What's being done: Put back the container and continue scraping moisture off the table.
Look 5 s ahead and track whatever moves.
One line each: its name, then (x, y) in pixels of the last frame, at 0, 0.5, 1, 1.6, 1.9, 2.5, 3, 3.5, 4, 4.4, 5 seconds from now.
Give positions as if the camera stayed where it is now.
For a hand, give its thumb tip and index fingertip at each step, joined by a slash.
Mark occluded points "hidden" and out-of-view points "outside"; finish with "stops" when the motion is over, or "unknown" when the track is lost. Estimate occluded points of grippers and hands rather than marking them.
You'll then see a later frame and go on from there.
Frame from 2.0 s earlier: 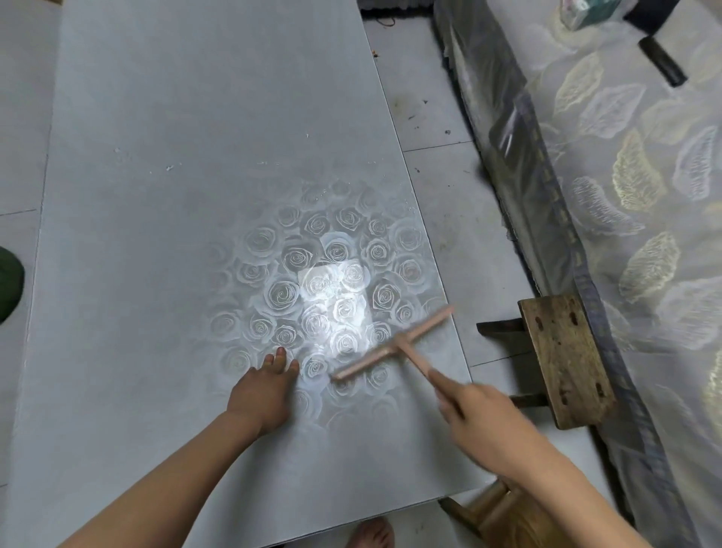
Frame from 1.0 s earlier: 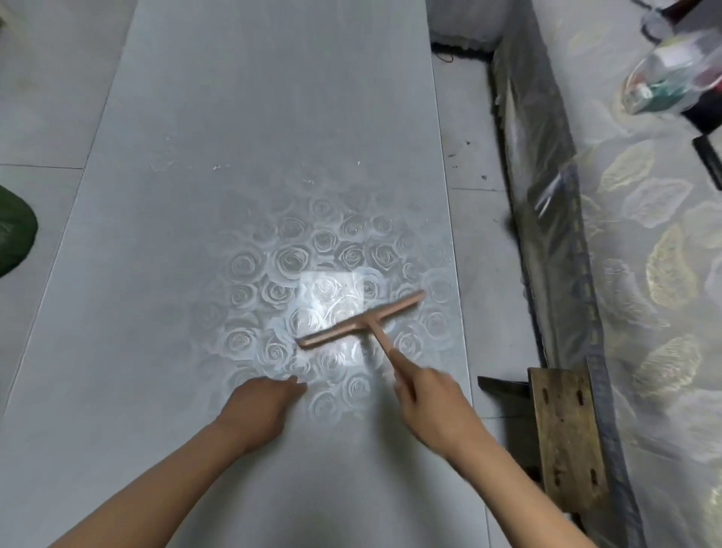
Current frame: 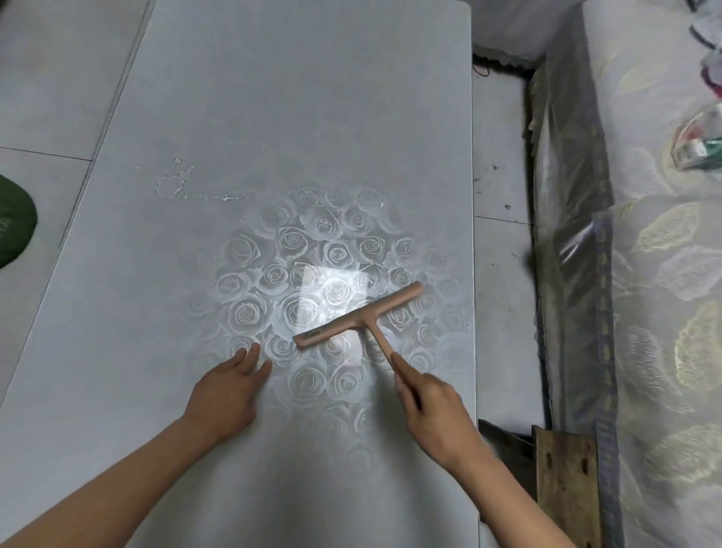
pink squeegee: (368, 319) (346, 307) (332, 320) (432, 361) (420, 314) (413, 280) (400, 282) (408, 273) (397, 269) (399, 262) (330, 236)
left hand: (251, 388)/(275, 350) (250, 389)/(277, 351) (245, 394)/(276, 351) (260, 385)/(272, 339) (317, 385)/(320, 342) (350, 369)/(316, 352) (363, 369)/(322, 356) (369, 366)/(312, 351) (365, 368)/(316, 351) (354, 356)/(315, 343) (271, 341)/(225, 330)
right hand: (399, 375)/(389, 336) (377, 368)/(372, 324) (359, 384)/(350, 337) (475, 444)/(469, 407) (455, 371)/(444, 340) (456, 305)/(435, 288) (449, 297)/(424, 283) (452, 290)/(429, 277) (448, 287)/(423, 270) (456, 284)/(427, 263) (385, 252)/(352, 233)

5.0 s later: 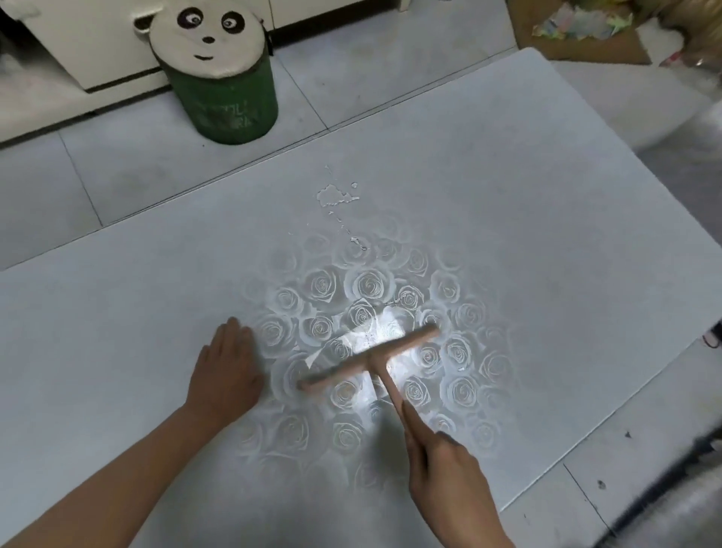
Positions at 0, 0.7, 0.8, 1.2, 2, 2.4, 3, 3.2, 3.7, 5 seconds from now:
pink squeegee: (377, 360) (351, 276) (347, 264) (371, 317) (506, 424) (512, 396) (481, 367) (412, 294) (383, 264) (587, 317)
left hand: (260, 373)/(245, 328) (263, 352)/(242, 331) (261, 351)/(241, 330) (259, 356)/(241, 330) (374, 398)/(360, 349) (379, 398)/(363, 352) (352, 368)/(328, 341) (336, 366)/(305, 320) (323, 363)/(289, 310) (405, 354)/(396, 342)
right hand: (404, 429)/(395, 380) (371, 330)/(365, 300) (369, 309)/(362, 286) (399, 375)/(390, 341) (573, 528)/(560, 468) (553, 478)/(555, 434) (525, 429)/(516, 388) (447, 341)/(427, 306) (415, 308)/(398, 273) (656, 360)/(640, 332)

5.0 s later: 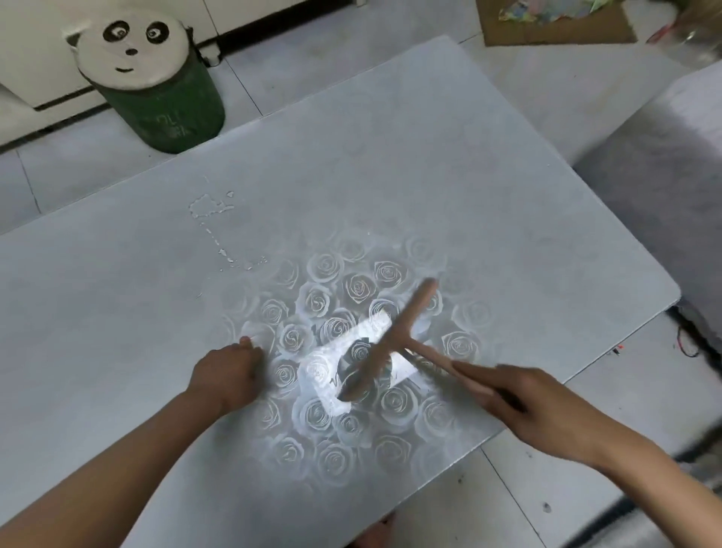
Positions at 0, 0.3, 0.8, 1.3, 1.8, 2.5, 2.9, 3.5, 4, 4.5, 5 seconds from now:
pink squeegee: (400, 339) (332, 312) (281, 283) (216, 277) (177, 282) (258, 296) (443, 361) (450, 311) (496, 317) (432, 279) (47, 382)
left hand: (254, 373)/(252, 359) (256, 375)/(262, 351) (171, 361)/(160, 321) (137, 353)/(134, 312) (119, 366)/(134, 320) (153, 361)/(149, 314) (262, 369)/(267, 322) (365, 362)/(356, 321) (352, 360)/(355, 318) (333, 350)/(326, 304) (124, 432)/(129, 447)
right hand: (471, 390)/(447, 359) (393, 345)/(357, 318) (328, 331)/(297, 288) (252, 331)/(227, 284) (202, 337)/(190, 288) (286, 375)/(288, 329) (505, 458)/(500, 413) (512, 354)/(489, 318) (549, 369)/(541, 323) (504, 350)/(477, 296) outside/(253, 428)

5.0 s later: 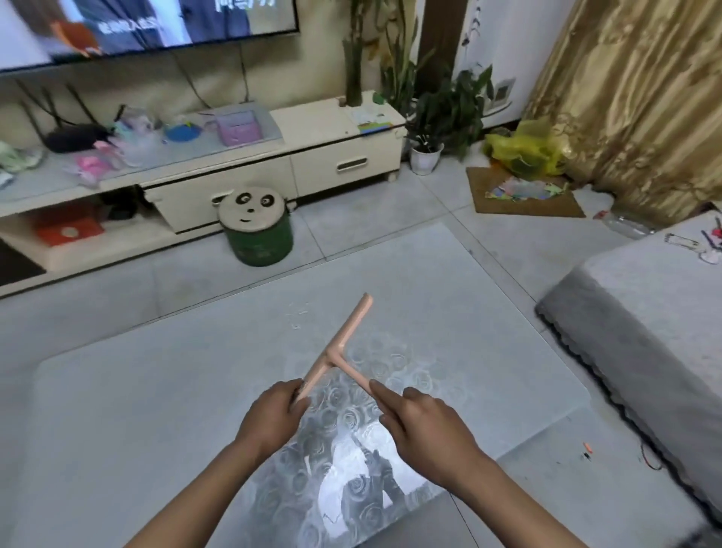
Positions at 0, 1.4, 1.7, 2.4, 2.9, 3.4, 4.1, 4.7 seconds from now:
pink squeegee: (334, 356) outside outside outside outside outside outside (15, 124)
left hand: (307, 393)/(305, 400) outside outside outside outside outside outside (19, 147)/(39, 151)
right hand: (380, 406)/(367, 371) outside outside outside outside outside outside outside/(6, 143)

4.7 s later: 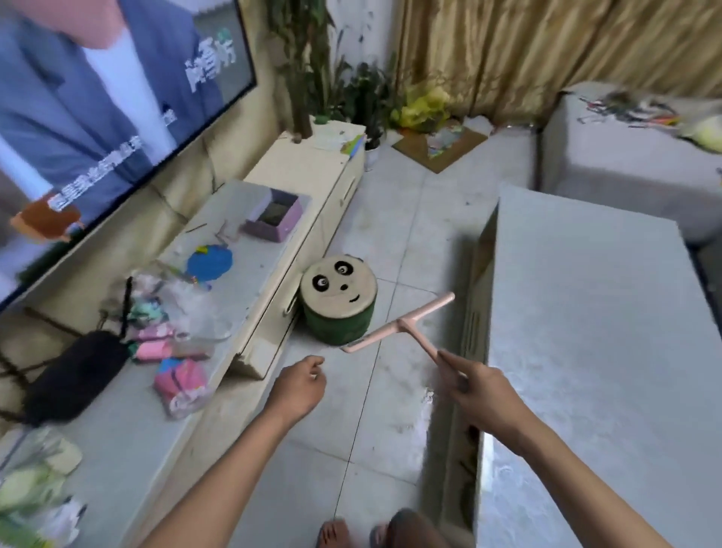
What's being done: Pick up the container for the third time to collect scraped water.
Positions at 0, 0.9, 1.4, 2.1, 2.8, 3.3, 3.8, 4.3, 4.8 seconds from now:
pink squeegee: (407, 324) (397, 162) (340, 160) (364, 170) (523, 245) (566, 327) (555, 327) (553, 323) (539, 303)
purple rectangular container: (274, 215) (274, 215) (273, 216) (292, 200) (442, 223) (504, 276) (484, 274) (462, 286) (471, 291)
left hand: (319, 373)/(321, 360) (330, 214)/(324, 216) (269, 221)/(264, 233) (285, 218)/(289, 213) (423, 229)/(422, 234) (487, 280)/(487, 280) (477, 287)/(478, 286) (459, 305)/(462, 302) (475, 311)/(476, 307)
right hand: (443, 379)/(434, 348) (414, 192)/(414, 185) (358, 182)/(351, 169) (374, 189)/(376, 184) (524, 272)/(533, 262) (573, 358)/(576, 348) (593, 356)/(585, 343) (599, 345)/(589, 331) (585, 319)/(574, 312)

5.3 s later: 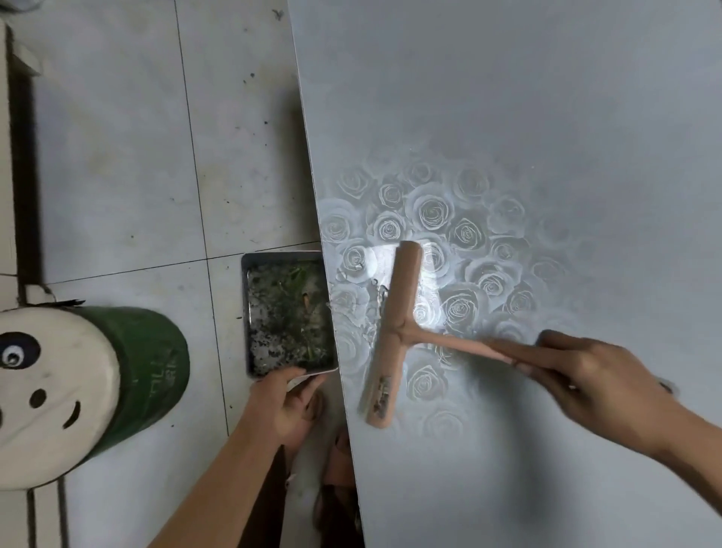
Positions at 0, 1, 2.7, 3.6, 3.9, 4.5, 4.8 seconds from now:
pink squeegee: (404, 333) (350, 313) (401, 312) outside outside outside (513, 119)
purple rectangular container: (290, 314) (290, 314) (263, 303) (288, 39) (305, 3) (307, 19) (346, 41)
left hand: (309, 370)/(305, 352) (307, 373)/(308, 358) (274, 371)/(277, 354) (238, 90)/(250, 72) (251, 30)/(262, 32) (243, 35)/(264, 48) (283, 64)/(303, 73)
right hand: (523, 369)/(490, 340) (474, 340)/(427, 307) (517, 386)/(482, 343) (468, 72)/(463, 53) outside (509, 52)/(502, 11) (526, 200)/(539, 145)

